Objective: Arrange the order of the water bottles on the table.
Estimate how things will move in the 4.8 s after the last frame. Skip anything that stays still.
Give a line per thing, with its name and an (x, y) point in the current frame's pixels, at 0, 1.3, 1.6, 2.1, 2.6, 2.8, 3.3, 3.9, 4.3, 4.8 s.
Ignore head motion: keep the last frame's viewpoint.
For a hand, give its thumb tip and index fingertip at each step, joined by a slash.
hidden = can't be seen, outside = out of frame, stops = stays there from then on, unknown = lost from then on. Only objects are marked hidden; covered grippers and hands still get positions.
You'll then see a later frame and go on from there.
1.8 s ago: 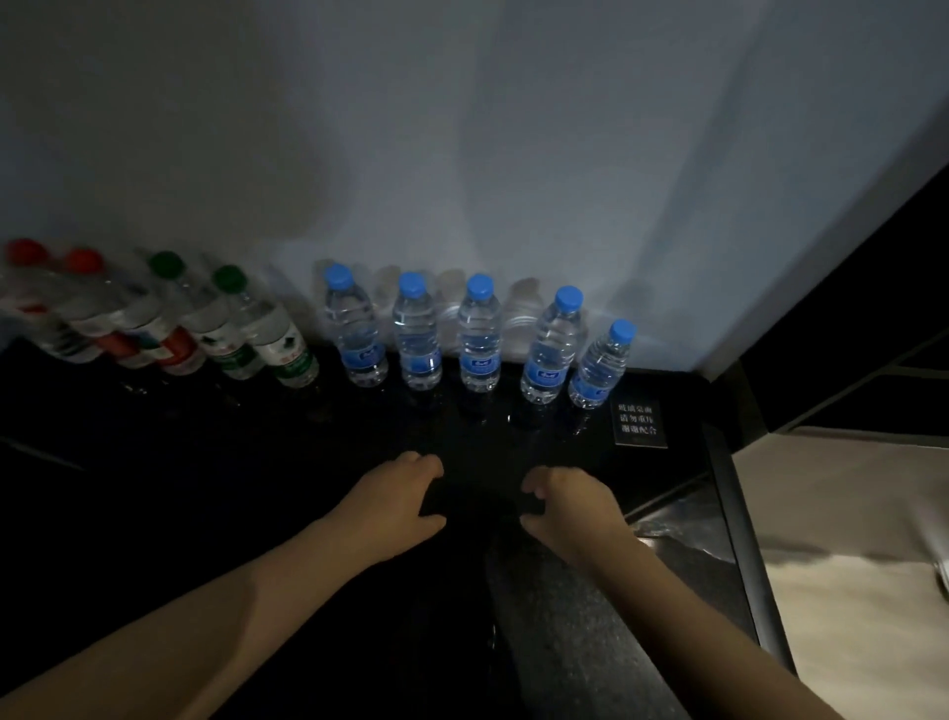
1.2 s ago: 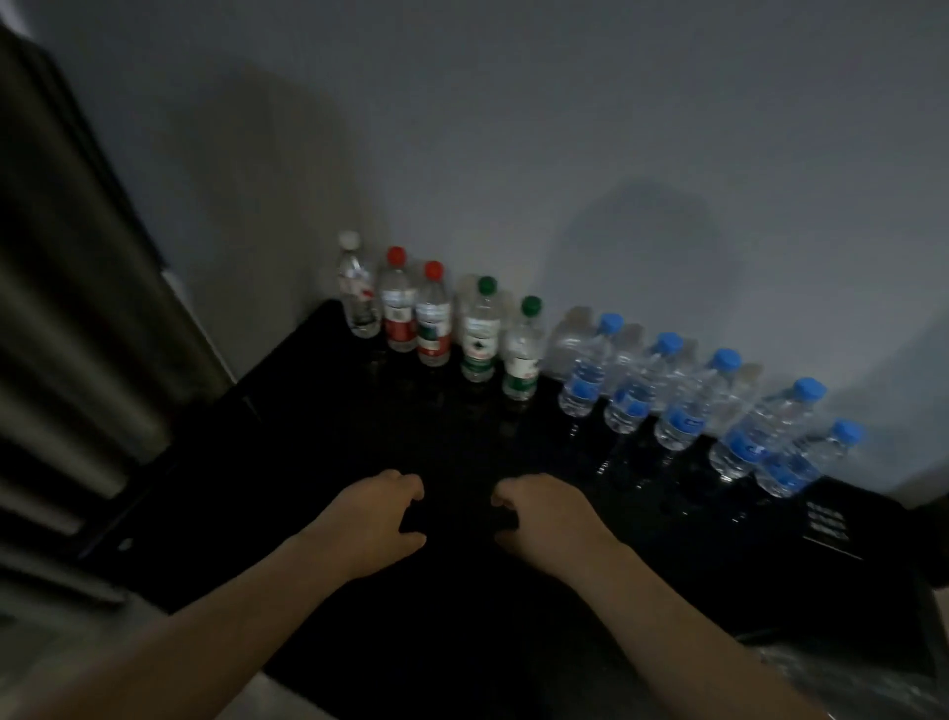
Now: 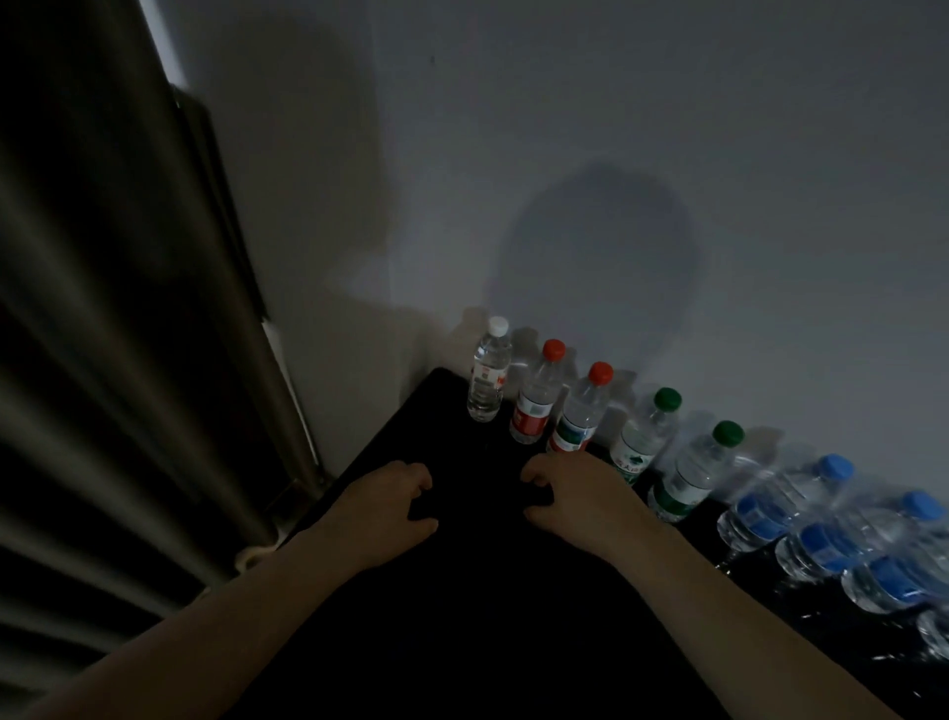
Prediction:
left hand: (440, 516)/(436, 479) (482, 404)/(478, 378) (490, 403)/(481, 375) (488, 403)/(485, 375) (486, 403)/(492, 376) (491, 403)/(497, 376) (496, 405)/(502, 378) (486, 417)/(481, 384) (489, 437)/(486, 414) (517, 450)/(509, 423)
right hand: (522, 504)/(514, 466) (502, 330)/(487, 314) (492, 330)/(497, 319) (497, 336)/(488, 317) (501, 333)/(497, 316) (506, 334)/(502, 316) (513, 335)/(508, 323) (531, 357)/(545, 326) (538, 358)/(549, 354) (545, 370)/(538, 353)

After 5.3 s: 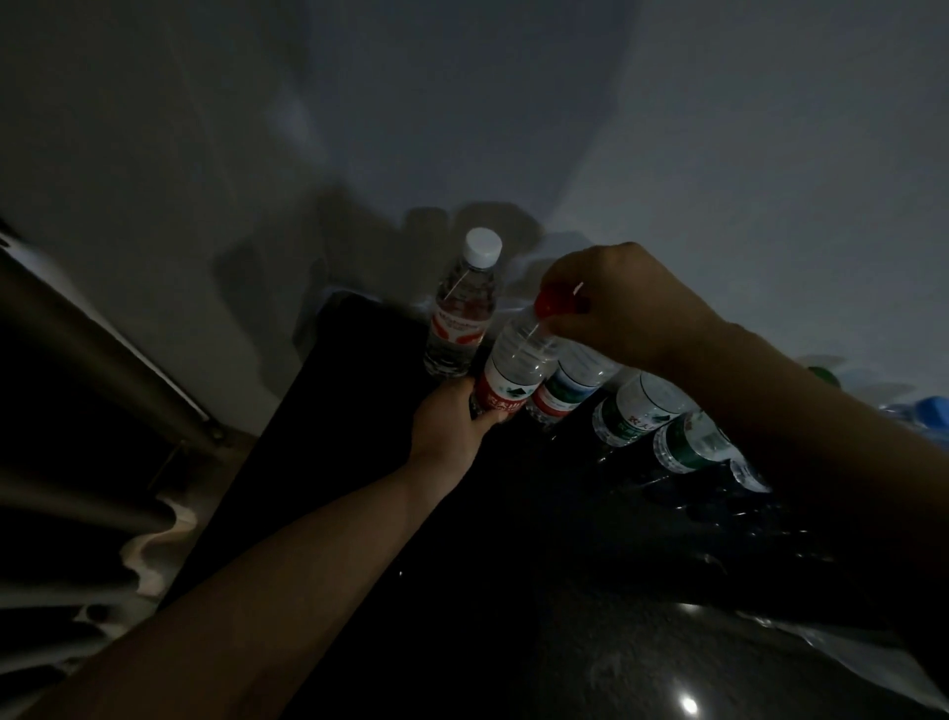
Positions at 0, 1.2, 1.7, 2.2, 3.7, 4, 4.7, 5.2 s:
red-capped water bottle: (517, 361) (516, 332) stops
red-capped water bottle: (572, 376) (572, 376) (572, 376) (584, 366) (592, 371) (583, 355) (574, 349) (574, 348)
left hand: (504, 411)/(485, 388) (503, 424)/(479, 379) (521, 428)/(504, 389) (563, 431)/(541, 388) (565, 456)/(540, 411) (566, 457)/(541, 402) (558, 447)/(533, 398) (585, 450)/(565, 408)
right hand: (545, 314)/(541, 289) (538, 284)/(539, 251) (614, 322)/(608, 278) (625, 325)/(618, 291) (643, 338)/(634, 301) (636, 321)/(623, 288) (619, 315)/(609, 272) (710, 362)/(701, 314)

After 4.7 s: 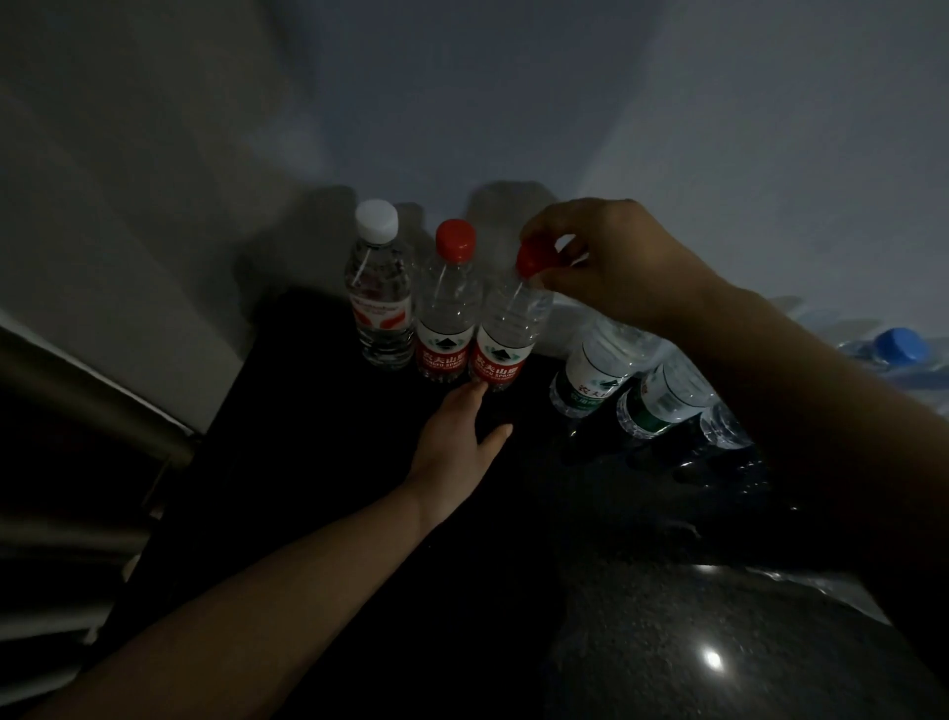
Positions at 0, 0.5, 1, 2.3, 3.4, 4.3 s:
green-capped water bottle: (596, 365) (596, 365) (604, 351) (572, 332) stops
left hand: (508, 425)/(481, 377) (535, 425)/(515, 383) (600, 415)/(570, 397) (570, 411)/(529, 374) (550, 467)/(537, 419) (674, 526)/(641, 478)
right hand: (537, 277)/(522, 232) (641, 318)/(628, 267) (653, 305)/(650, 273) (603, 288)/(600, 263) (721, 436)/(716, 393) (910, 476)/(888, 441)

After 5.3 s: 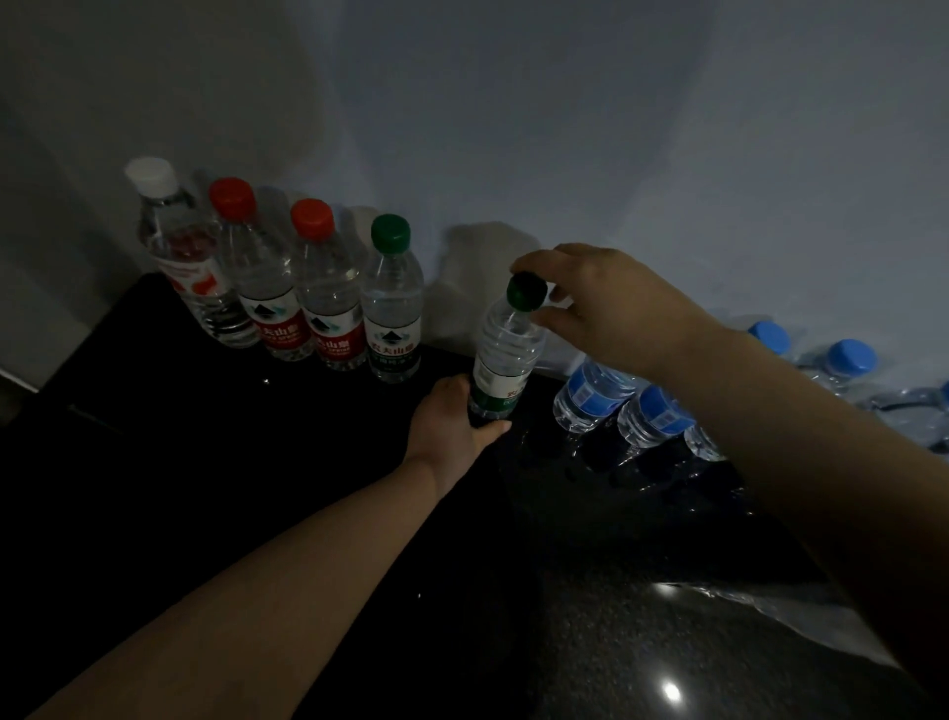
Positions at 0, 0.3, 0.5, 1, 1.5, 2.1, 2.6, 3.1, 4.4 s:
green-capped water bottle: (506, 350) (508, 347) (513, 352) (520, 352) (516, 352) (478, 331) (451, 318) stops
blue-capped water bottle: (598, 387) (598, 387) (598, 387) (598, 387) (598, 387) (598, 387) (598, 387) (598, 387) (629, 363)
left hand: (508, 423)/(474, 389) (513, 407)/(490, 376) (508, 416)/(490, 380) (494, 412)/(485, 380) (512, 417)/(492, 387) (472, 398)/(451, 387) (445, 388)/(432, 385) (441, 390)/(425, 381) (604, 426)/(588, 399)
right hand: (532, 306)/(510, 256) (524, 296)/(521, 265) (524, 291)/(538, 267) (541, 301)/(531, 266) (534, 297)/(534, 270) (483, 270)/(488, 246) (455, 254)/(460, 234) (471, 266)/(478, 216) (661, 320)/(650, 282)

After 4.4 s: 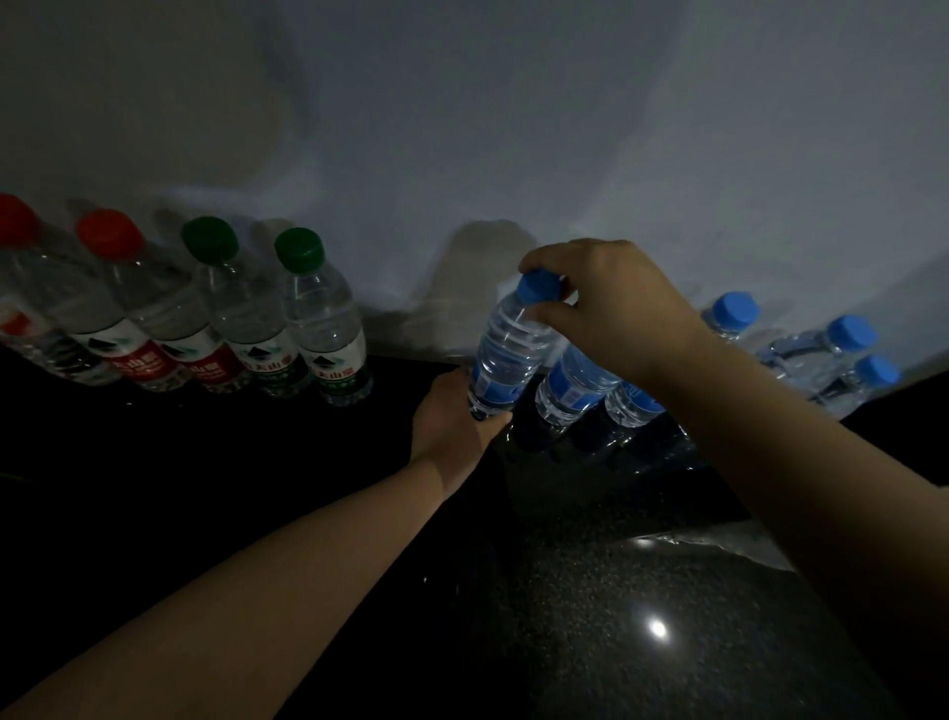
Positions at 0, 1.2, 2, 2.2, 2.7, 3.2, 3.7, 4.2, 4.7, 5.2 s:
blue-capped water bottle: (510, 349) (503, 345) (433, 338) (418, 337) (406, 335) stops
blue-capped water bottle: (577, 380) (577, 380) (577, 380) (577, 380) (577, 380) (577, 380) (577, 380) (577, 380) (585, 362) (586, 356)
left hand: (513, 413)/(495, 386) (508, 414)/(491, 379) (448, 403)/(430, 376) (435, 400)/(414, 380) (420, 400)/(406, 388) (411, 396)/(396, 400) (436, 431)/(411, 421) (532, 444)/(506, 406) (595, 424)/(559, 375) (595, 420)/(559, 372)
right hand: (533, 300)/(520, 259) (531, 307)/(517, 257) (453, 293)/(426, 254) (430, 292)/(404, 253) (422, 287)/(393, 251) (417, 285)/(386, 243) (521, 324)/(511, 290) (647, 333)/(633, 285) (643, 322)/(623, 275) (625, 315)/(632, 285)

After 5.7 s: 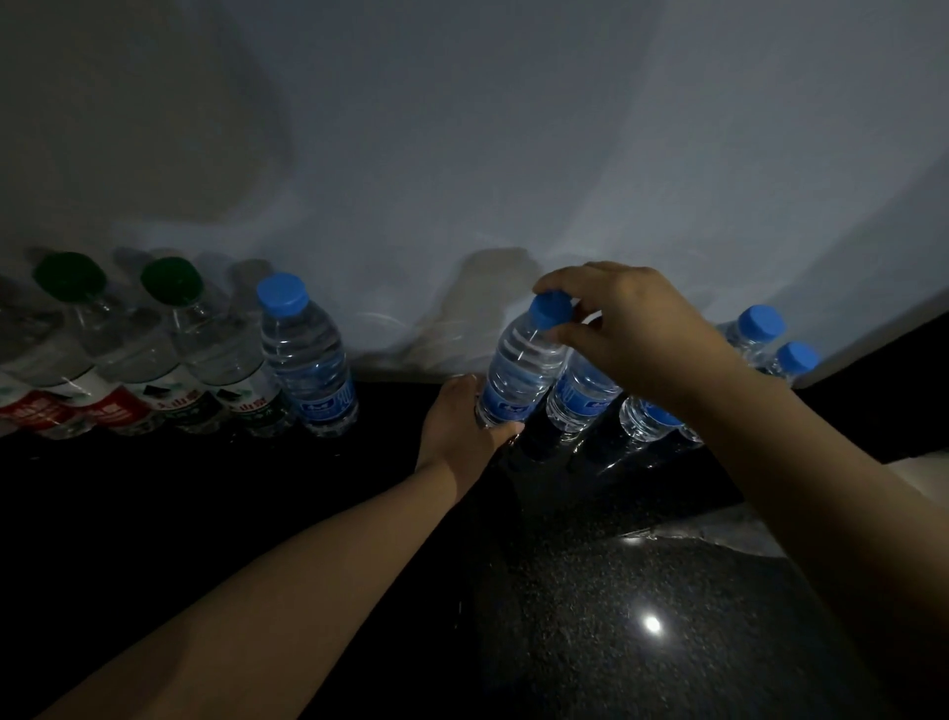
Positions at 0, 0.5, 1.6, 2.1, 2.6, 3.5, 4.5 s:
blue-capped water bottle: (522, 365) (497, 368) (399, 365) (378, 364) stops
blue-capped water bottle: (584, 389) (584, 389) (584, 389) (584, 389) (584, 389) (584, 389) (592, 358)
left hand: (519, 427)/(499, 397) (499, 428)/(486, 406) (414, 426)/(396, 420) (398, 423)/(382, 427) (423, 451)/(399, 443) (545, 471)/(515, 421) (603, 417)/(578, 387)
right hand: (553, 326)/(534, 282) (517, 327)/(506, 287) (404, 322)/(380, 279) (382, 319)/(357, 277) (468, 349)/(463, 299) (645, 338)/(637, 284) (640, 322)/(635, 300)

